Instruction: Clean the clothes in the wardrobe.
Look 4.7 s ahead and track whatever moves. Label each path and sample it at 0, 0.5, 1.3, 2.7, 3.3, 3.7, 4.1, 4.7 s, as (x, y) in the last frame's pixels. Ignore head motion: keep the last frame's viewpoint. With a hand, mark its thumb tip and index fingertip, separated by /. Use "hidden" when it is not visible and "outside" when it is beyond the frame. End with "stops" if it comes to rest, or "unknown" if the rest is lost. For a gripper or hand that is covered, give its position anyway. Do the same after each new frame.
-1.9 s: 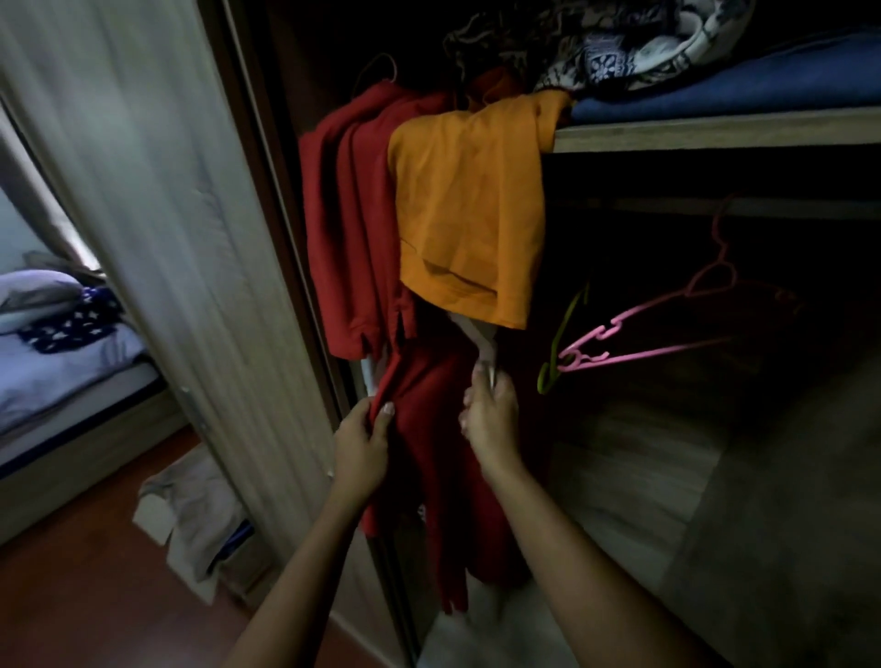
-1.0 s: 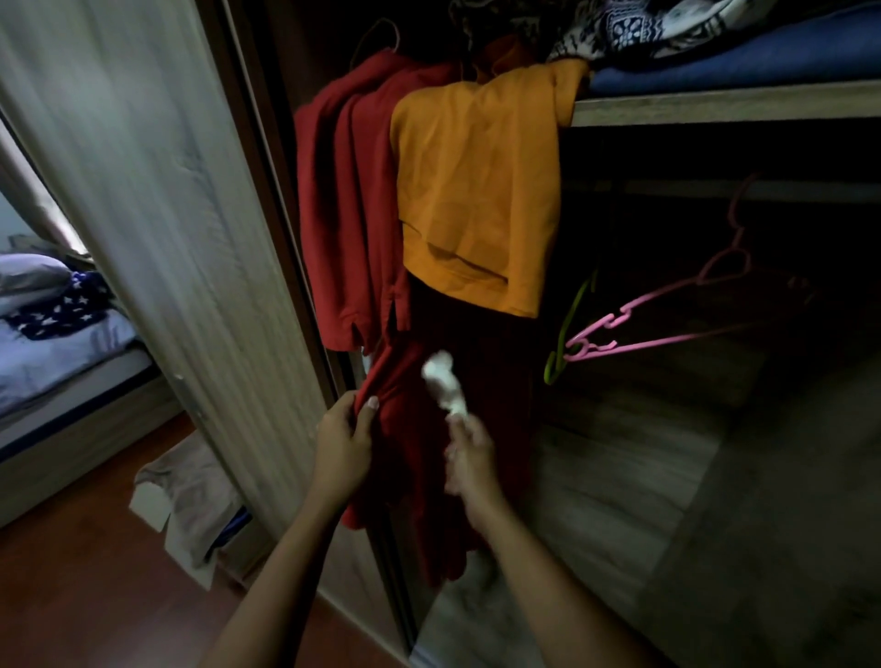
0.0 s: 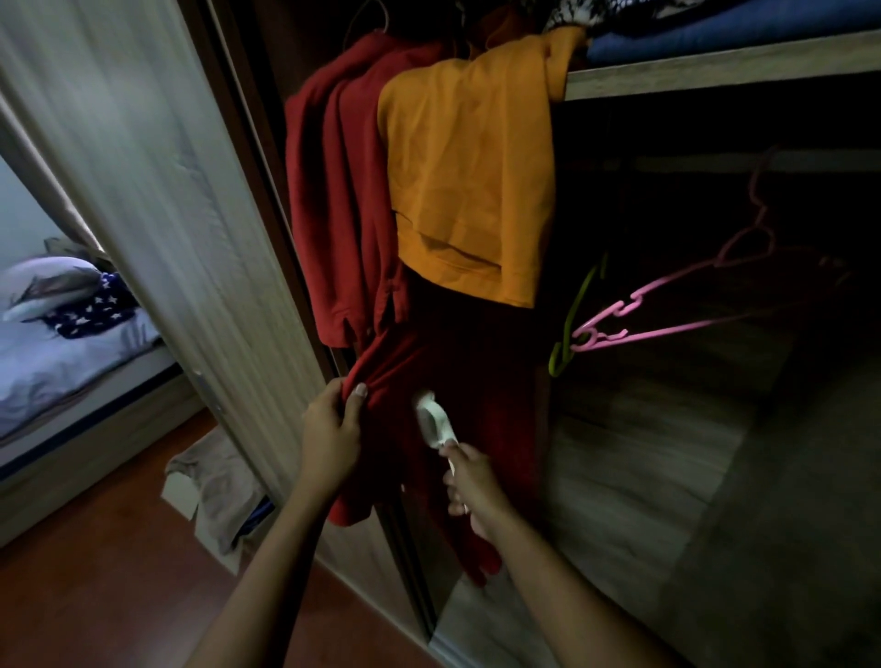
white lint roller: (436, 426) (479, 401) (484, 412) (440, 432) (472, 440) (490, 360) (480, 452) hidden
dark red shirt: (427, 386) (427, 429) (429, 420) (452, 388) (500, 405) (466, 423) (500, 397) (531, 452)
left hand: (359, 384)/(369, 398) (359, 382)/(362, 400) (358, 376)/(358, 394) (374, 382)/(378, 394) (423, 398)/(429, 408) (430, 409)/(435, 413) (463, 433)/(468, 433) outside
right hand: (449, 444)/(438, 453) (482, 420)/(476, 427) (486, 425)/(479, 433) (451, 456)/(443, 459) (484, 464)/(478, 463) (509, 398)/(498, 397) (532, 488)/(520, 495) outside

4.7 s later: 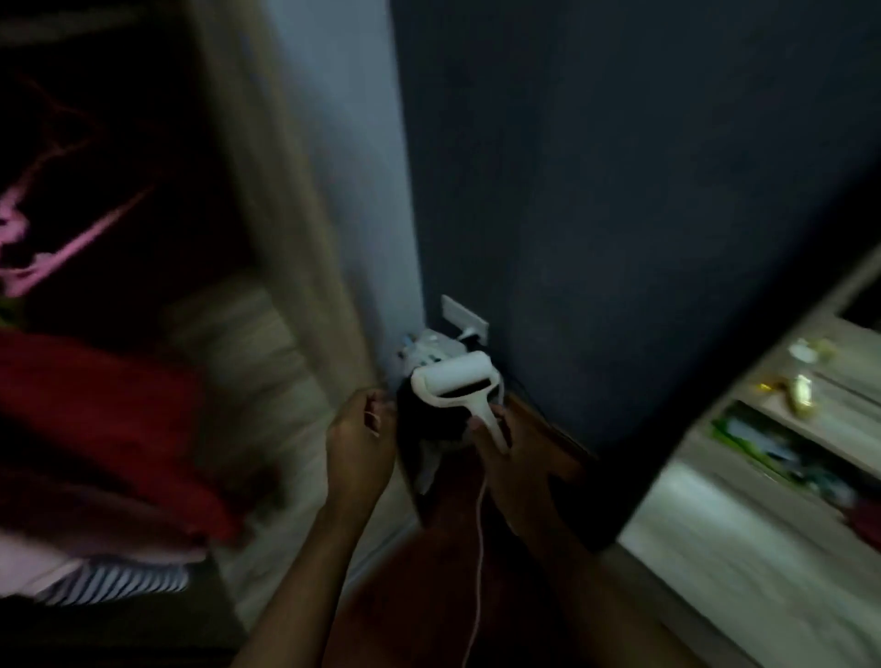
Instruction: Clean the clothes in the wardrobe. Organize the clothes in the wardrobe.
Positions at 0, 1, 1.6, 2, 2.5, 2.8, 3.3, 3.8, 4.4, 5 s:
white lint roller: (460, 387) (859, 548) outside outside hidden hidden hidden hidden hidden hidden
left hand: (386, 405)/(386, 401) (749, 561)/(720, 533) (744, 529)/(713, 492) (551, 394)/(511, 367) outside outside outside outside outside outside
right hand: (476, 422)/(480, 407) (812, 573)/(815, 579) (808, 555)/(830, 544) (605, 388)/(606, 376) outside outside outside outside outside outside

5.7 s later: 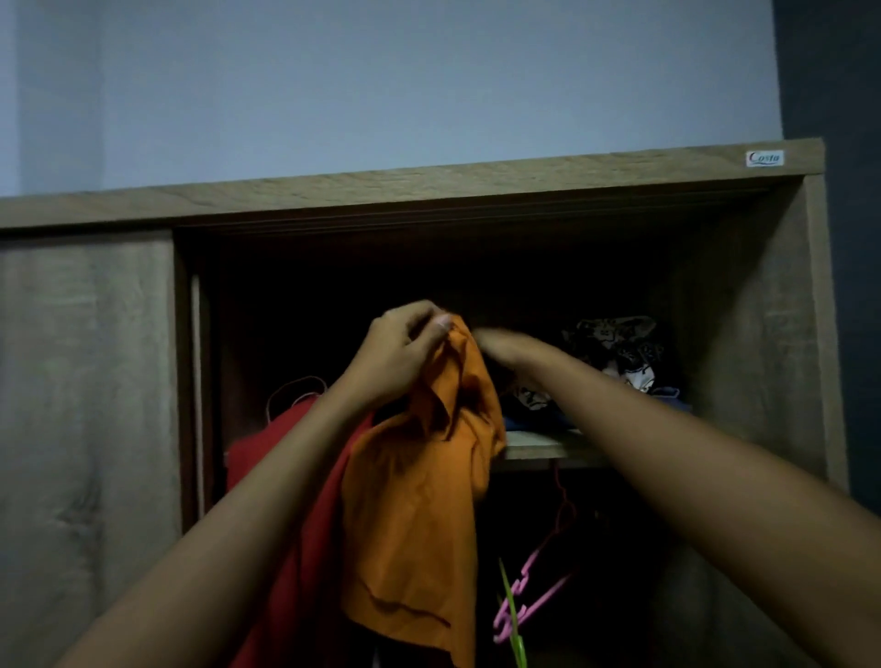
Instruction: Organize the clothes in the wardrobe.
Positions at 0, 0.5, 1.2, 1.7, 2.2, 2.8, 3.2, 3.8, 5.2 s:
orange t-shirt: (420, 489) (437, 487) (560, 598) outside outside outside outside outside outside
green plastic hanger: (512, 613) (512, 613) (512, 613) (512, 613) (512, 613) (512, 613) (512, 613) (505, 602) outside
left hand: (447, 316)/(454, 329) (355, 364)/(382, 338) (371, 437)/(402, 423) (411, 415)/(402, 460) (387, 505)/(373, 533) (418, 541)/(403, 580) (398, 612)/(381, 635) (414, 571)/(408, 606) (423, 546)/(397, 598)
right hand: (447, 333)/(445, 361) (466, 324)/(454, 324) (503, 353)/(480, 354) (467, 505)/(443, 492) (473, 579)/(467, 614) (517, 595)/(533, 658) (554, 654)/outside (476, 548)/(497, 555) outside

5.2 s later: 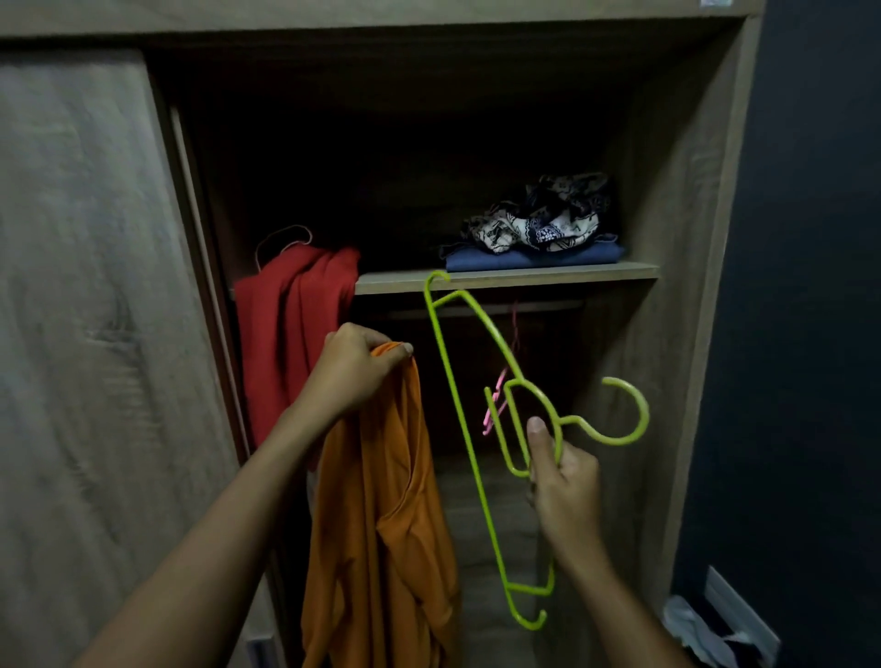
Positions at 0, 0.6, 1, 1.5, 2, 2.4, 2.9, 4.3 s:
orange t-shirt: (381, 523) (439, 484) (419, 463) (448, 477) (439, 495) (454, 513) (484, 519) (475, 471)
green plastic hanger: (516, 434) (556, 199) (475, 305) (469, 352) (463, 344) (453, 367) (463, 381) (467, 341)
left hand: (410, 342)/(394, 375) (451, 266)/(457, 291) (329, 240)/(344, 255) (327, 288)/(340, 329) (364, 352)/(367, 376) (381, 366)/(373, 392) (401, 382)/(377, 414) (420, 414)/(412, 394)
right hand: (534, 421)/(546, 481) (578, 247)/(526, 299) (510, 303)/(524, 356) (476, 355)/(521, 381) (464, 329)/(509, 362) (476, 356)/(492, 370) (549, 389)/(559, 402) (470, 367)/(474, 380)

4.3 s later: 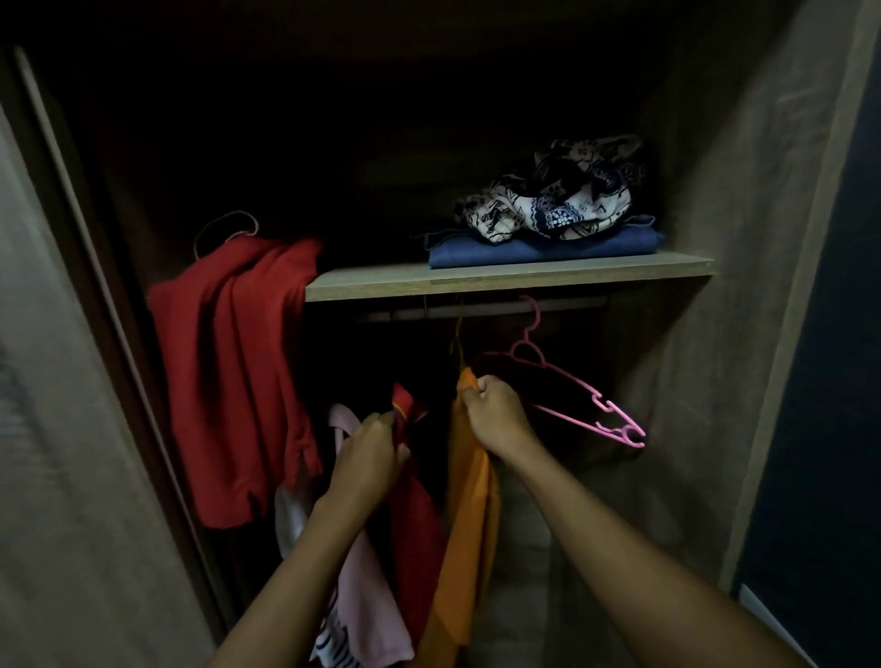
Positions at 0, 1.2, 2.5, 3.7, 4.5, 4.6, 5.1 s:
dark red shirt: (413, 530) (381, 530) stops
orange t-shirt: (467, 523) (480, 497) stops
red polo shirt with white trim: (234, 372) (251, 393) (332, 364) (332, 574) (391, 529) (392, 523) (388, 514)
pink plastic hanger: (557, 386) (557, 386) (557, 386) (557, 386) (557, 386) (494, 395) (500, 389)
left hand: (403, 443)/(395, 416) (257, 260)/(225, 252) (223, 363)/(201, 231) (364, 378)/(355, 384) (376, 361)/(381, 397) (383, 358)/(392, 388) (385, 356)/(388, 386)
right hand: (466, 385)/(470, 404) (311, 215)/(330, 245) (344, 220)/(339, 191) (406, 410)/(384, 386) (499, 393)/(483, 413) (507, 383)/(497, 402) (491, 383)/(491, 383)

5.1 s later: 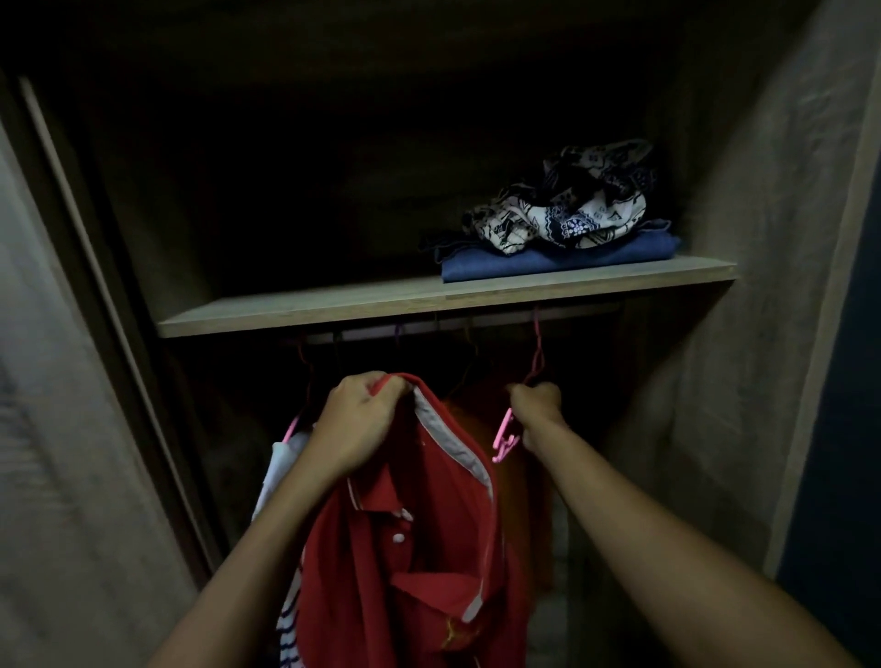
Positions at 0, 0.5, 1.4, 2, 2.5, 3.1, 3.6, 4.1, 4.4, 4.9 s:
red polo shirt with white trim: (410, 537) (403, 584) outside hidden hidden hidden hidden outside outside (622, 604)
pink plastic hanger: (520, 404) (540, 473) hidden hidden hidden hidden hidden hidden hidden (585, 435)
left hand: (401, 374)/(405, 405) (394, 382)/(397, 412) (583, 395)/(557, 460) outside outside unknown
right hand: (506, 394)/(506, 394) (513, 426)/(510, 451) unknown

